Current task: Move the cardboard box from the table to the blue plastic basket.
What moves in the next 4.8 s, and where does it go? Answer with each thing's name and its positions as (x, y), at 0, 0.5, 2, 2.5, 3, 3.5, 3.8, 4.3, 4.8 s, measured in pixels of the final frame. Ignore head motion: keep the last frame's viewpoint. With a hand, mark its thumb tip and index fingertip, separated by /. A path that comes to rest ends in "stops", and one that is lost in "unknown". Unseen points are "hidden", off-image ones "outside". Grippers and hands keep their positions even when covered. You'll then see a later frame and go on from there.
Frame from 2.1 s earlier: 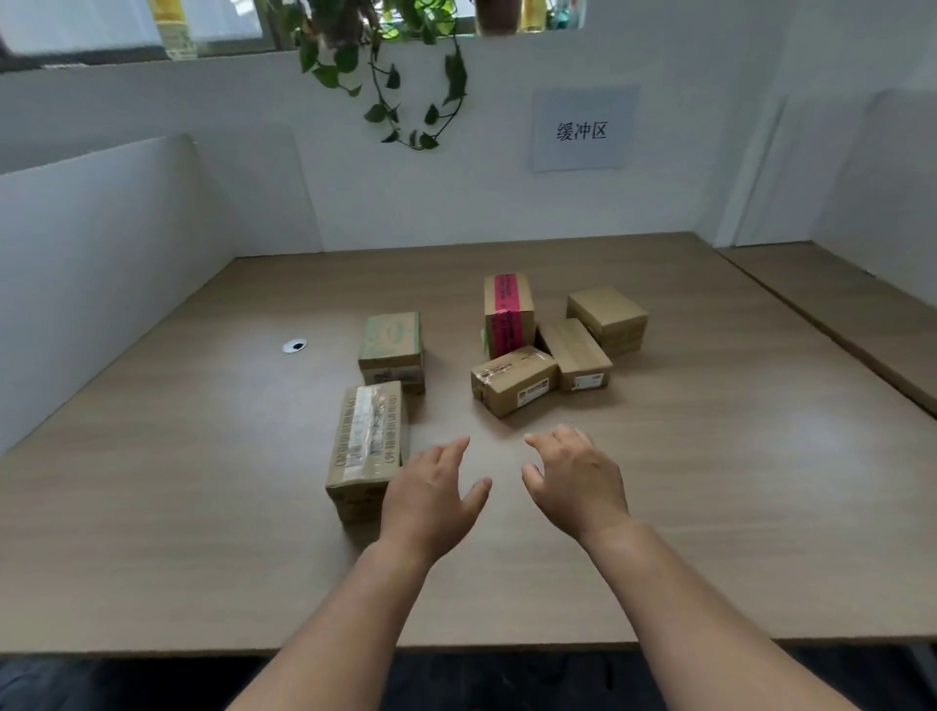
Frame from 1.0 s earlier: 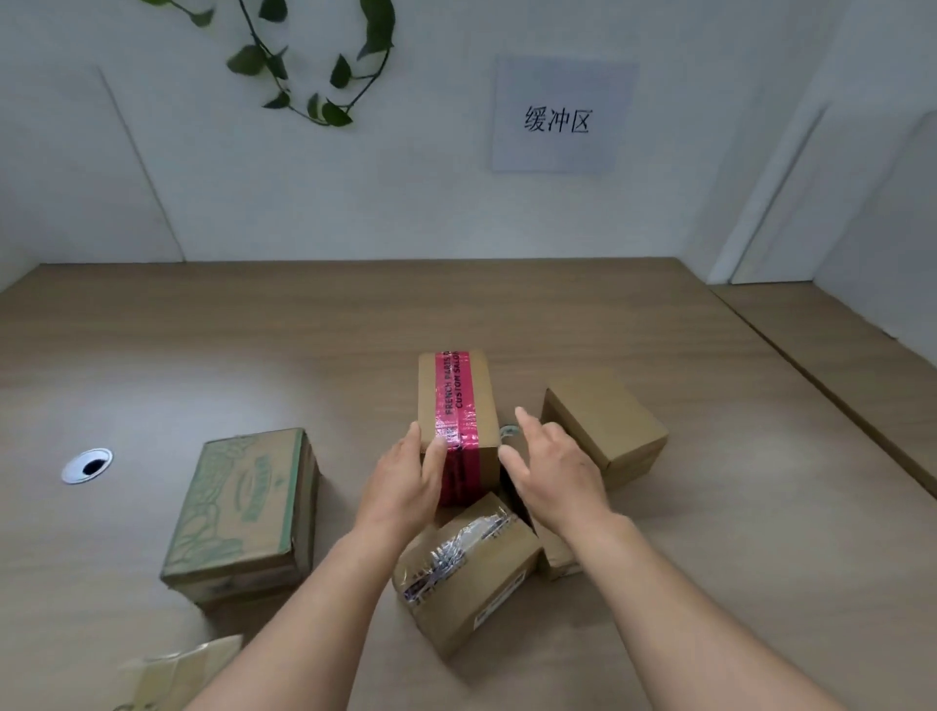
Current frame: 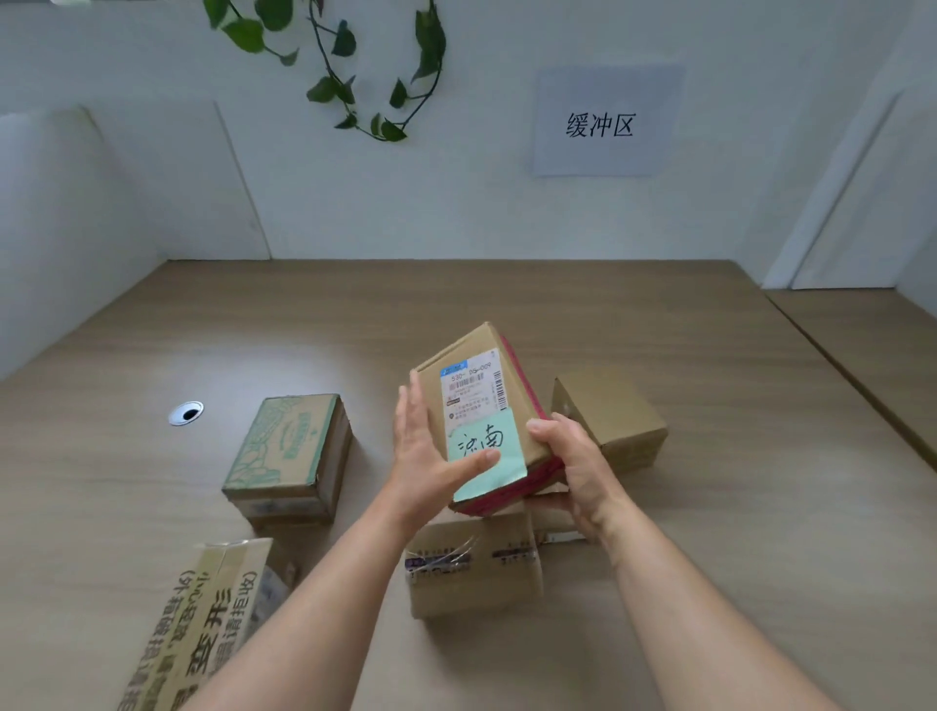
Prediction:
cardboard box with pink tape: (486, 418) (497, 456) outside hidden outside outside outside outside outside
left hand: (510, 454)/(413, 365) (498, 537)/(444, 444) unknown
right hand: (525, 425)/(533, 415) (583, 516)/(543, 463) outside unknown

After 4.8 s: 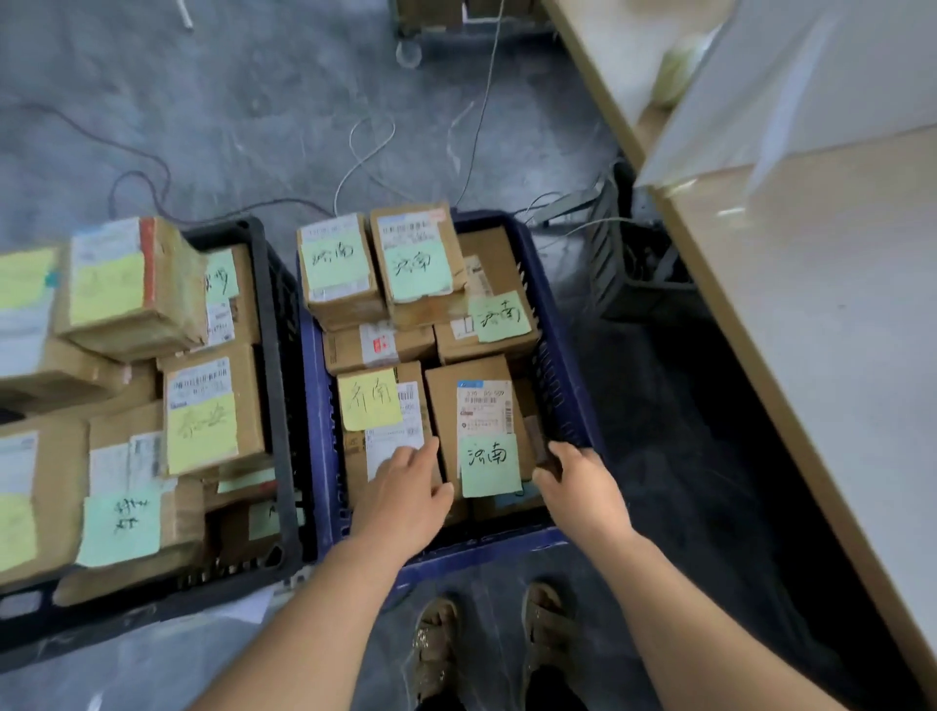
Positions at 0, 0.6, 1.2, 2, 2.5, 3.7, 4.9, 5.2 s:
left hand: (452, 471)/(435, 420) (787, 626)/(768, 495) unknown
right hand: (540, 463)/(553, 434) (931, 676)/outside unknown

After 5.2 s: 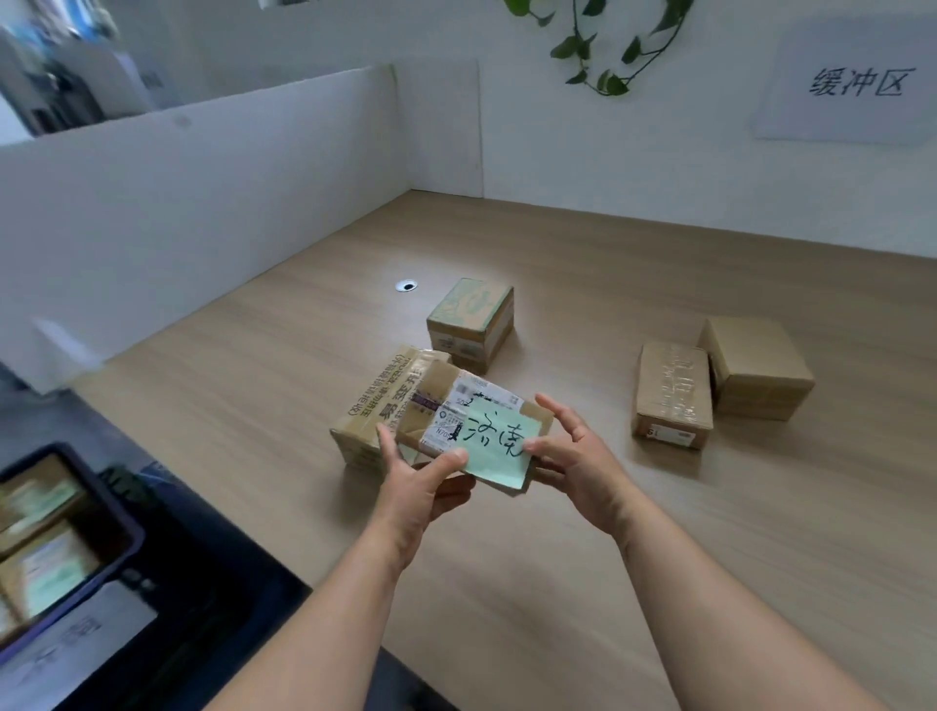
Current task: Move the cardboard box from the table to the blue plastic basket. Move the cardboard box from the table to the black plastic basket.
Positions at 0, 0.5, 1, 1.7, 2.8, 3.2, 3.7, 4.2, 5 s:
small cardboard box with clear printed tape: (474, 428) (297, 468) outside outside (37, 519) (59, 511) (81, 524) stops
left hand: (466, 455)/(392, 414) (289, 506)/(246, 483) outside outside (26, 545)/(27, 539) (48, 509)/(58, 522) (53, 537)/(66, 546) (10, 547)/(15, 545) outside
right hand: (518, 446)/(529, 397) (358, 478)/(347, 433) (51, 566)/(41, 526) outside (45, 537)/(69, 493) (55, 542)/(78, 509) (85, 550)/(89, 530) (66, 530)/(78, 518) (24, 485)/(61, 467)

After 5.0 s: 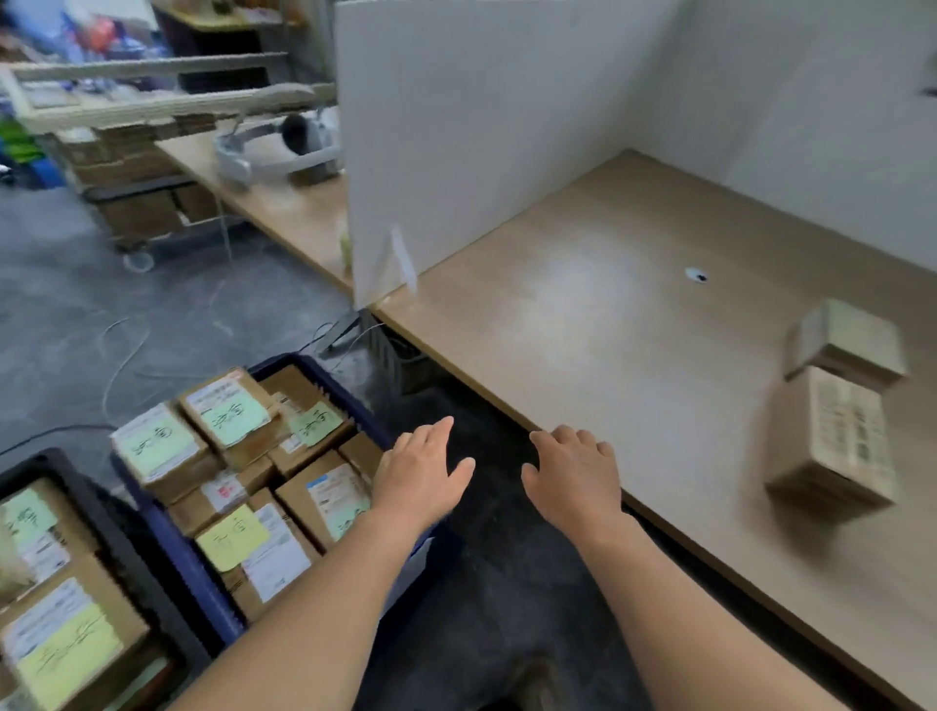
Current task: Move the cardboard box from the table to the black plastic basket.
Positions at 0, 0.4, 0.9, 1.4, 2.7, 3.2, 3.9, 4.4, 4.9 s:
left hand: (470, 450)/(448, 406) (662, 452)/(636, 393) outside outside outside outside outside outside outside
right hand: (527, 455)/(531, 434) (727, 475)/(732, 448) outside outside outside outside outside outside outside

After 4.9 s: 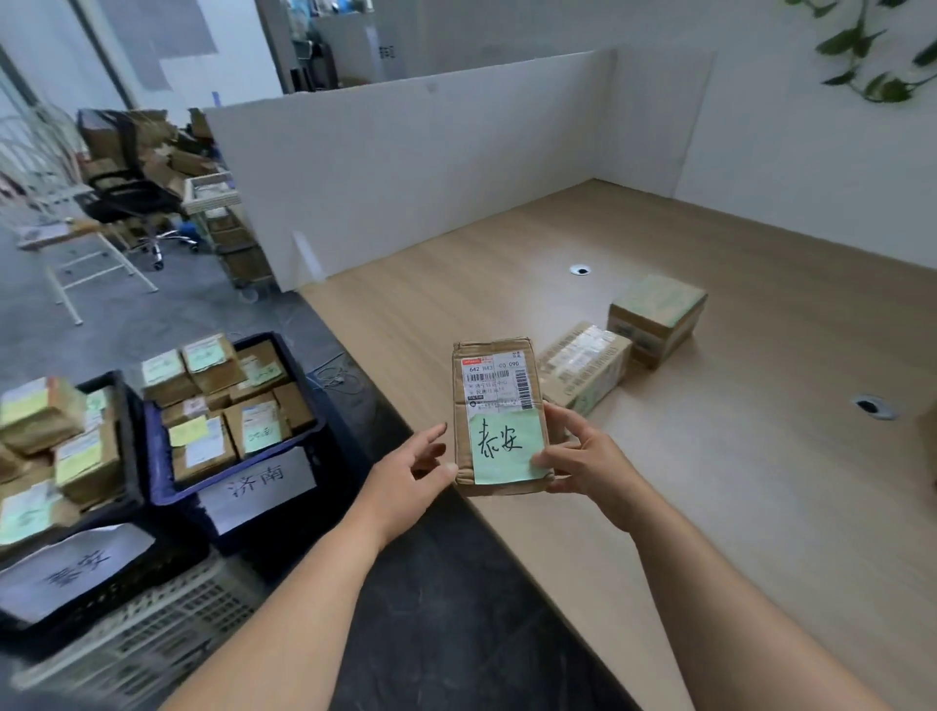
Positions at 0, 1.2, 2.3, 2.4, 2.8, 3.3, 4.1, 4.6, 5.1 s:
flat cardboard box with green note: (501, 416) (46, 466) outside outside (1, 485) outside outside hidden hidden
left hand: (455, 465)/(445, 419) outside outside outside outside outside (73, 361)/(95, 346) (243, 373)/(265, 344) (406, 432)/(430, 387)
right hand: (532, 460)/(533, 405) (81, 481)/(78, 440) (25, 475)/(37, 452) (19, 482)/(35, 459) (31, 488)/(49, 469) (21, 468)/(47, 452) (97, 352)/(128, 339) (268, 380)/(303, 366) (445, 445)/(480, 429)

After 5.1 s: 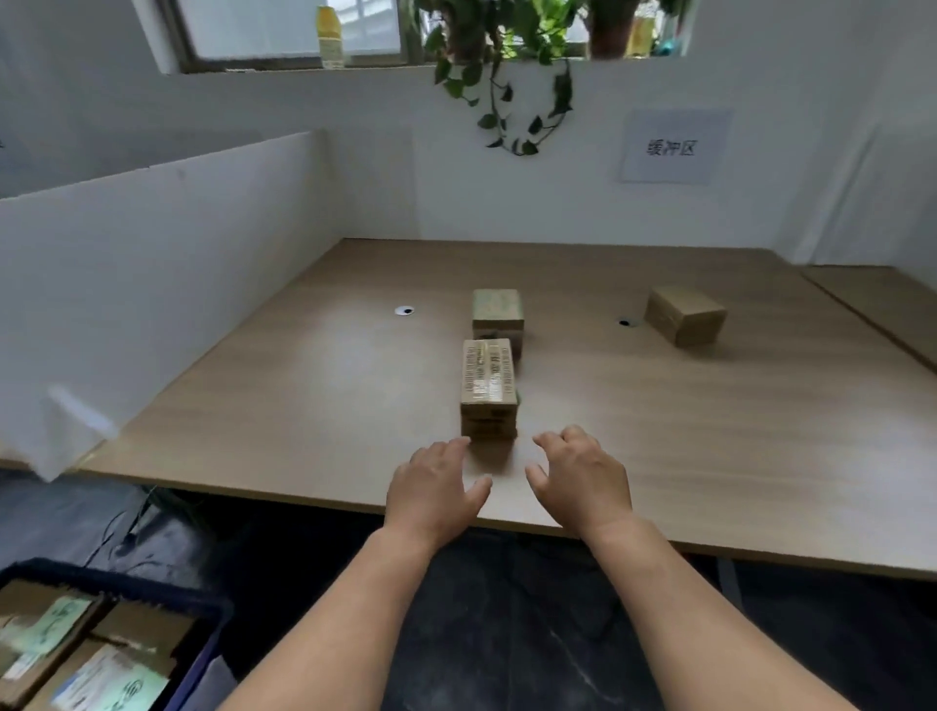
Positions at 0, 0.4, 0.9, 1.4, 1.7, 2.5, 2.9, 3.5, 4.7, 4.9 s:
plain cardboard box with yellow note: (685, 315) (685, 315) (685, 315) (685, 315) (684, 313) (703, 341) (708, 364) (688, 343) (630, 321) (609, 325)
left hand: (489, 468)/(467, 425) (603, 398)/(585, 366) (664, 325)/(650, 304) (693, 298)/(673, 286) (696, 297)/(667, 285) (683, 330)/(694, 320) (705, 329)/(695, 345) (689, 332)/(672, 311) (655, 319)/(615, 314) (635, 327)/(593, 316)
right hand: (531, 453)/(534, 429) (638, 397)/(641, 380) (692, 337)/(696, 329) (722, 305)/(725, 298) (716, 302)/(728, 293) (748, 333)/(733, 334) (740, 340)/(729, 354) (734, 343)/(714, 325) (684, 311)/(651, 302) (658, 327)/(633, 302)

